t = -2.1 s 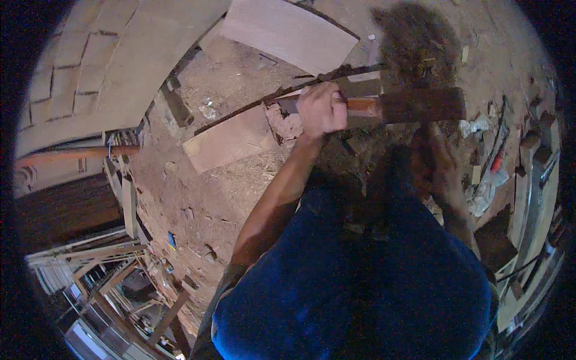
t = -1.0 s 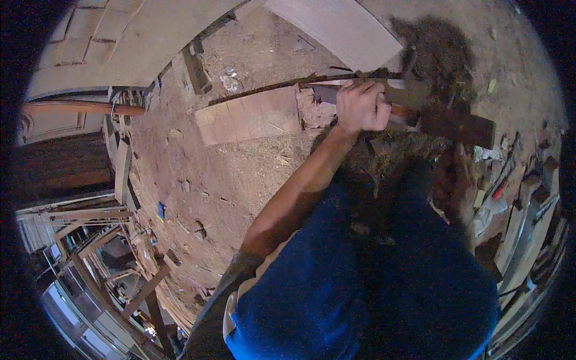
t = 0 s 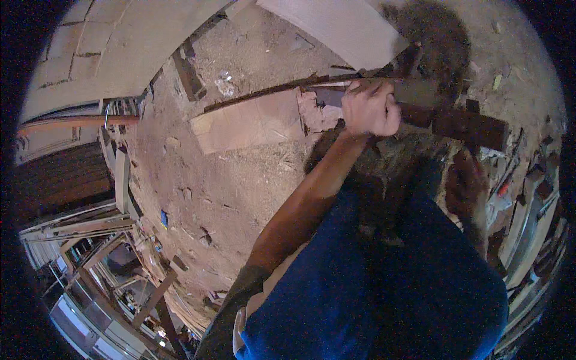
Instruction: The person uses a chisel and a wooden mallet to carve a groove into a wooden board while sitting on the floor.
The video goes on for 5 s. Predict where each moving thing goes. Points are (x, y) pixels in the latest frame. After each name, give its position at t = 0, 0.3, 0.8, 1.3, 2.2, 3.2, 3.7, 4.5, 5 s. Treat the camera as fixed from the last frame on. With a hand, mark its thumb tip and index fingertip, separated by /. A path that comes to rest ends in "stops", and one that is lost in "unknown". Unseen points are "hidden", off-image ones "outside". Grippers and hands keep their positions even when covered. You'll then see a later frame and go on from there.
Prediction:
wooden mallet: (469, 131) (548, 156) (476, 140) (516, 134) (468, 127) (460, 144) (382, 179) hidden hidden
left hand: (393, 99)/(390, 90) (392, 99)/(390, 90) (393, 102)/(390, 95) (390, 100)/(390, 95) (388, 103)/(387, 97) (388, 100)/(385, 98) (393, 99)/(391, 97) (254, 104)/(250, 95) (265, 104)/(259, 95)
right hand: (469, 162)/(464, 157) (543, 167)/(534, 162) (490, 168)/(480, 165) (524, 172)/(516, 163) (480, 165)/(475, 156) (461, 173)/(458, 159) (414, 201)/(412, 181) (377, 122)/(392, 110) (379, 119)/(396, 104)

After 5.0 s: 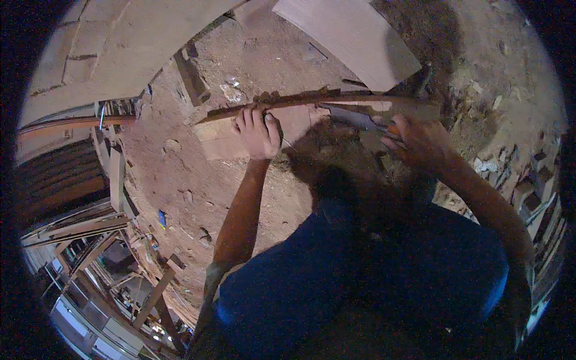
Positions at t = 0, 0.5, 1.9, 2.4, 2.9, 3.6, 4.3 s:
wood-handled chisel: (380, 128) (387, 120) (387, 115) (385, 131) (377, 122) (382, 124) (388, 130)
left hand: (269, 116)/(263, 106) (269, 114)/(264, 103) (271, 116)/(263, 105) (266, 117)/(260, 109) (268, 118)/(262, 110) (320, 139)/(317, 134) (326, 147)/(320, 137)
right hand: (385, 141)/(401, 127) (392, 127)/(396, 101) (392, 108)/(403, 97) (397, 141)/(400, 123) (386, 126)/(394, 105) (384, 127)/(402, 106) (408, 148)/(415, 118)

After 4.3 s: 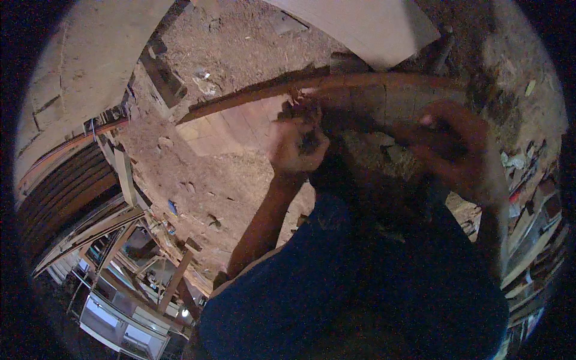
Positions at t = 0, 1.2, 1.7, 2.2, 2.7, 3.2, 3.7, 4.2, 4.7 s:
wood-handled chisel: (389, 130) (385, 126) (383, 106) (383, 115) (374, 112) (385, 114) (382, 118) (383, 112) (387, 109)
wooden mallet: hidden hidden (393, 167) (499, 173) (469, 141) (548, 232) (512, 162) (522, 146) (499, 147)
left hand: (319, 137)/(309, 127) (411, 141)/(392, 118) (416, 128)/(401, 95) (415, 133)/(410, 99) (404, 127)/(397, 98) (421, 140)/(402, 111) (414, 139)/(400, 113) (400, 130)/(399, 110) (411, 135)/(404, 106)
right hand: (416, 157)/(428, 118) (415, 209)/(422, 192) (417, 196)/(420, 184) (480, 194)/(483, 182) (475, 182)/(484, 157) (534, 211)/(535, 204) (503, 199)/(507, 174) (518, 176)/(510, 156) (485, 182)/(490, 175)

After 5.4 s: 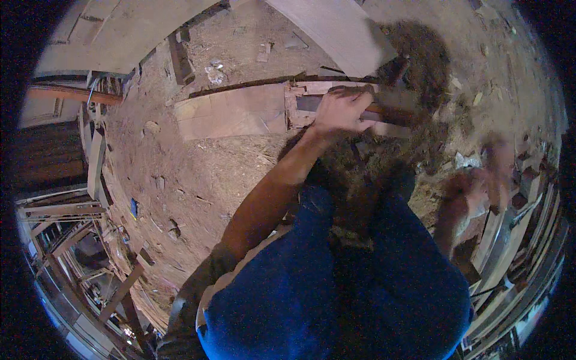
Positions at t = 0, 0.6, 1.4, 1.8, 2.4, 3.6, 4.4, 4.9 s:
wooden mallet: (497, 175) (445, 136) (441, 145) (449, 134) (493, 153) (443, 135) (446, 142) (437, 139)
left hand: (370, 124)/(365, 102) (363, 125)/(359, 104) (358, 117)/(361, 100) (343, 120)/(347, 91) (355, 148)/(337, 105) unknown
right hand: (470, 175)/(461, 174) (434, 161)/(426, 167) (440, 164)/(430, 156) (470, 165)/(461, 156) (470, 173)/(464, 170) (446, 172)/(437, 172) (444, 171)/(434, 173) (433, 170)/(422, 174)

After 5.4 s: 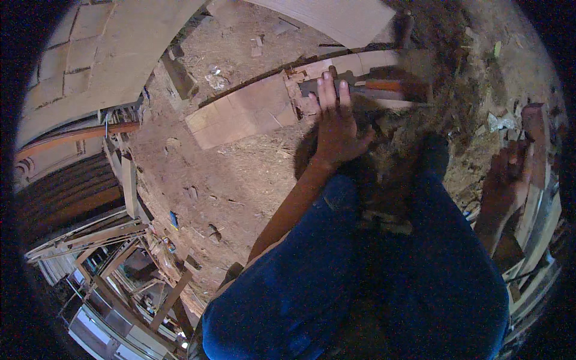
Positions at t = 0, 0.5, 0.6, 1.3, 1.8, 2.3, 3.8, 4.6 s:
wooden mallet: (535, 144) (517, 135) (469, 110) (470, 120) (516, 145) (505, 105) (486, 124) (457, 146)
left hand: (373, 126)/(344, 82) (372, 124)/(345, 82) (372, 126)/(345, 82) (367, 125)/(340, 83) (366, 124)/(341, 82) (365, 119)/(345, 82) (390, 104)/(376, 80) (397, 105)/(376, 81)
right hand: (504, 139)/(492, 145) (488, 147)/(475, 156) (480, 150)/(468, 161) (461, 141)/(454, 160) (486, 149)/(474, 158) (510, 145)/(500, 149) (481, 140)/(480, 137) (460, 160)/(465, 150)

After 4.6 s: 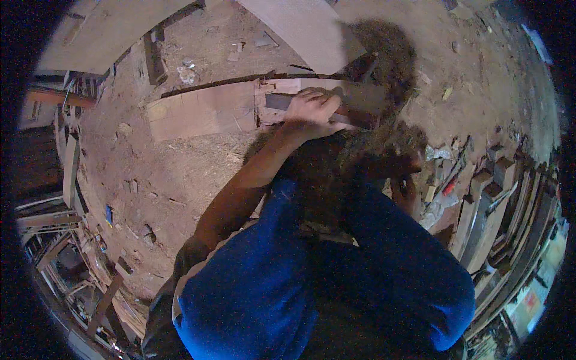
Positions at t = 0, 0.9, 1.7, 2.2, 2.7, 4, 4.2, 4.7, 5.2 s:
wood-handled chisel: (320, 108) (321, 96) (315, 104) (323, 102) (320, 103) (324, 105) (323, 104) stops
wooden mallet: (392, 167) (472, 147) (406, 147) (491, 143) (440, 147) (483, 159) (436, 132) (467, 136) (408, 132)
left hand: (345, 126)/(331, 104) (342, 106)/(329, 90) (340, 118)/(331, 94) (344, 116)/(334, 93) (341, 117)/(336, 94) (347, 120)/(333, 98) (344, 119)/(328, 98) (343, 120)/(331, 98) (340, 120)/(330, 97)
right hand: (394, 179)/(399, 171) (461, 165)/(462, 157) (408, 163)/(410, 157) (466, 145)/(462, 138) (436, 163)/(437, 158) (467, 158)/(461, 152) (428, 147)/(425, 140) (456, 145)/(449, 142) (408, 152)/(406, 146)

